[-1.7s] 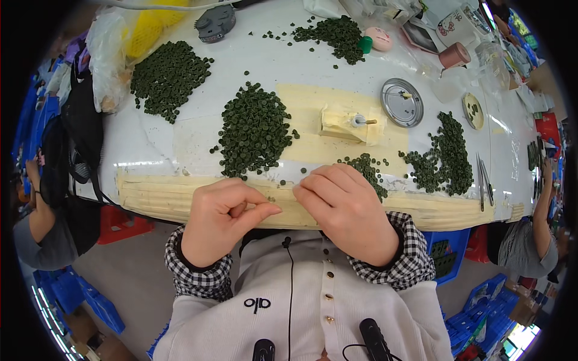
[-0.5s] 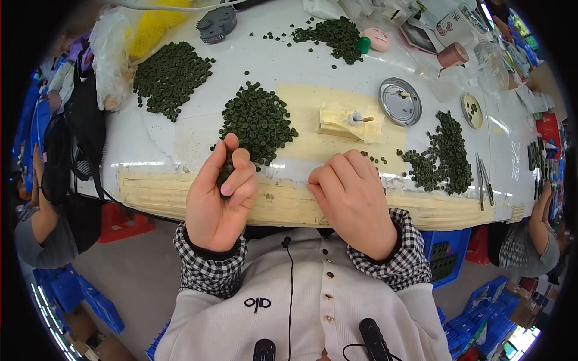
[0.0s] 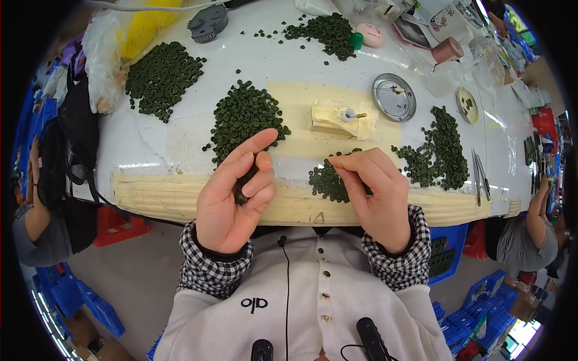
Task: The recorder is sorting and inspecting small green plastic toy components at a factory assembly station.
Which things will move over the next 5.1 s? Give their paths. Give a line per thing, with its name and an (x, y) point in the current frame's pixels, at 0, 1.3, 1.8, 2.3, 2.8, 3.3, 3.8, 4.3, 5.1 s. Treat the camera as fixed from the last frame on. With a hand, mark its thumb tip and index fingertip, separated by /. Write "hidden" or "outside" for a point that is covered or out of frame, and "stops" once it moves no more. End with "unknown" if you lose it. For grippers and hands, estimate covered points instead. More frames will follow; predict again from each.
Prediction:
handful of small green plastic parts: (242, 188) hidden (293, 181) (292, 184) (287, 186) (281, 186) (293, 194) (287, 194) (251, 172)
small green plastic disc: hidden (313, 173) (319, 177) (324, 179) (326, 180) (322, 179) (333, 198) (331, 191) hidden
left hand: (244, 156)/(267, 135) (301, 174)/(318, 164) (307, 176)/(321, 169) (313, 184)/(325, 170) (320, 189)/(322, 171) (314, 186)/(314, 173) (323, 202)/(328, 196) (322, 194)/(326, 189) (246, 143)/(261, 147)
right hand: (345, 171)/(344, 163) (351, 187)/(347, 169) (349, 190)/(346, 174) (345, 189)/(346, 180) (340, 182)/(343, 174) (336, 188)/(337, 179) (339, 202)/(342, 192) (343, 194)/(341, 184) (349, 171)/(352, 163)

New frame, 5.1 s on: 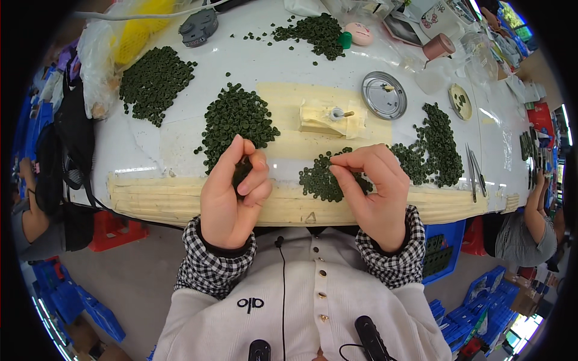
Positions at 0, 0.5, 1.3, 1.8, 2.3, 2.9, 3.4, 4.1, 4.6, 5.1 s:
handful of small green plastic parts: (241, 173) (250, 175) hidden hidden hidden hidden hidden (281, 191) stops
small green plastic disc: hidden hidden hidden (299, 169) (305, 169) (311, 173) (313, 180) (322, 182) stops
left hand: (236, 145)/(250, 148) (242, 150)/(262, 144) (281, 162)/(302, 156) (281, 166)/(302, 157) (289, 168)/(308, 159) (295, 167)/(311, 167) (298, 173)/(315, 175) (311, 186)/(318, 182) (310, 188)/(318, 183) (307, 183)/(314, 180)
right hand: (339, 170)/(342, 162) (314, 169)/(318, 165) (334, 178)/(330, 165) (334, 179)/(330, 167) (336, 180)/(334, 168) (324, 177)/(327, 166) (320, 191)/(324, 177) (329, 186)/(332, 175) stops

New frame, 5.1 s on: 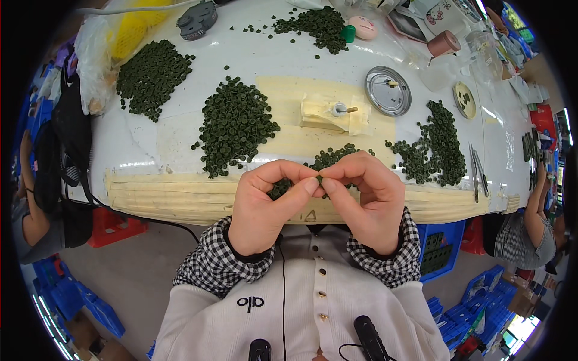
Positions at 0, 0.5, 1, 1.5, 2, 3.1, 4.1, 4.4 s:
handful of small green plastic parts: (279, 189) (251, 179) (259, 179) hidden hidden hidden hidden hidden
small green plastic disc: hidden hidden hidden hidden (263, 151) (299, 165) (310, 176) (323, 189)
left hand: (307, 181)/(314, 177) (247, 147)/(264, 138) (255, 148)/(277, 141) (254, 151)/(272, 138) (248, 148)/(266, 134) (283, 162)/(303, 154) (294, 170)/(314, 169) (310, 181)/(326, 183)
right hand: (330, 183)/(330, 173) (321, 184)/(325, 178) (317, 182)/(324, 174) (318, 177)/(316, 168) (319, 170)/(328, 165) (332, 176)/(328, 158) (324, 185)/(321, 172) (328, 195)/(328, 182)

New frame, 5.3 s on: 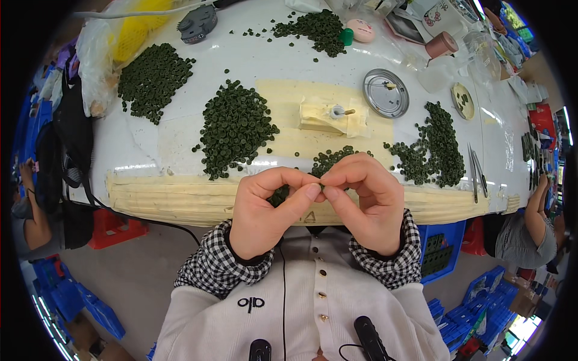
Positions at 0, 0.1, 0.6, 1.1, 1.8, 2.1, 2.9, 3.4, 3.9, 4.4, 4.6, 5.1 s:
handful of small green plastic parts: (278, 195) (278, 195) (278, 196) (245, 185) (250, 188) (243, 185) hidden hidden hidden hidden hidden (281, 208)
left hand: (311, 190)/(318, 186) (311, 190)/(318, 186) (309, 189)/(315, 185) (239, 149)/(255, 144) (249, 154)/(265, 140) (235, 152)/(257, 149) (255, 162)/(266, 151) (260, 163)/(270, 154) (285, 172)/(303, 165) (304, 181)/(316, 183) (309, 186)/(326, 183) (301, 178)/(317, 173)
right hand: (330, 192)/(330, 181) (330, 192)/(330, 181) (328, 192)/(326, 180) (308, 166)/(312, 160) (302, 161)/(310, 158) (312, 159)/(318, 157) (324, 172)/(328, 172) (309, 162)/(316, 164) (313, 176)/(310, 167) (329, 188)/(325, 179) (336, 183)/(337, 176) (342, 185)/(341, 177)

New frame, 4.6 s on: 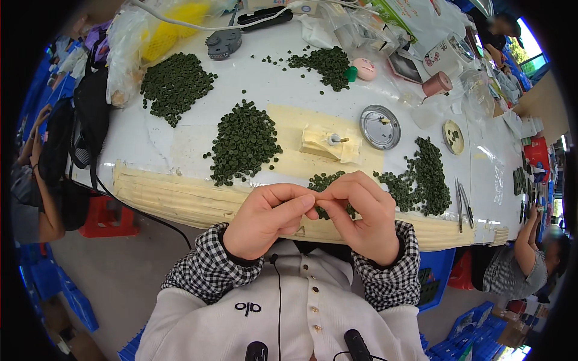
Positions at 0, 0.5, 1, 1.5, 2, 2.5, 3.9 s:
small green plastic disc: hidden hidden (313, 195) (318, 197) (310, 204) (318, 215) hidden
left hand: (304, 201)/(318, 200) (298, 193)/(311, 190) (299, 196)/(314, 189) (299, 197)/(314, 189) (296, 196)/(311, 200) (307, 206)/(317, 211) (284, 182)/(294, 185)
right hand: (327, 201)/(328, 194) (333, 203)/(332, 195) (332, 201)/(326, 195) (327, 199)/(329, 193) (320, 206)/(320, 195) (322, 218)/(327, 209) (328, 203)/(330, 190)

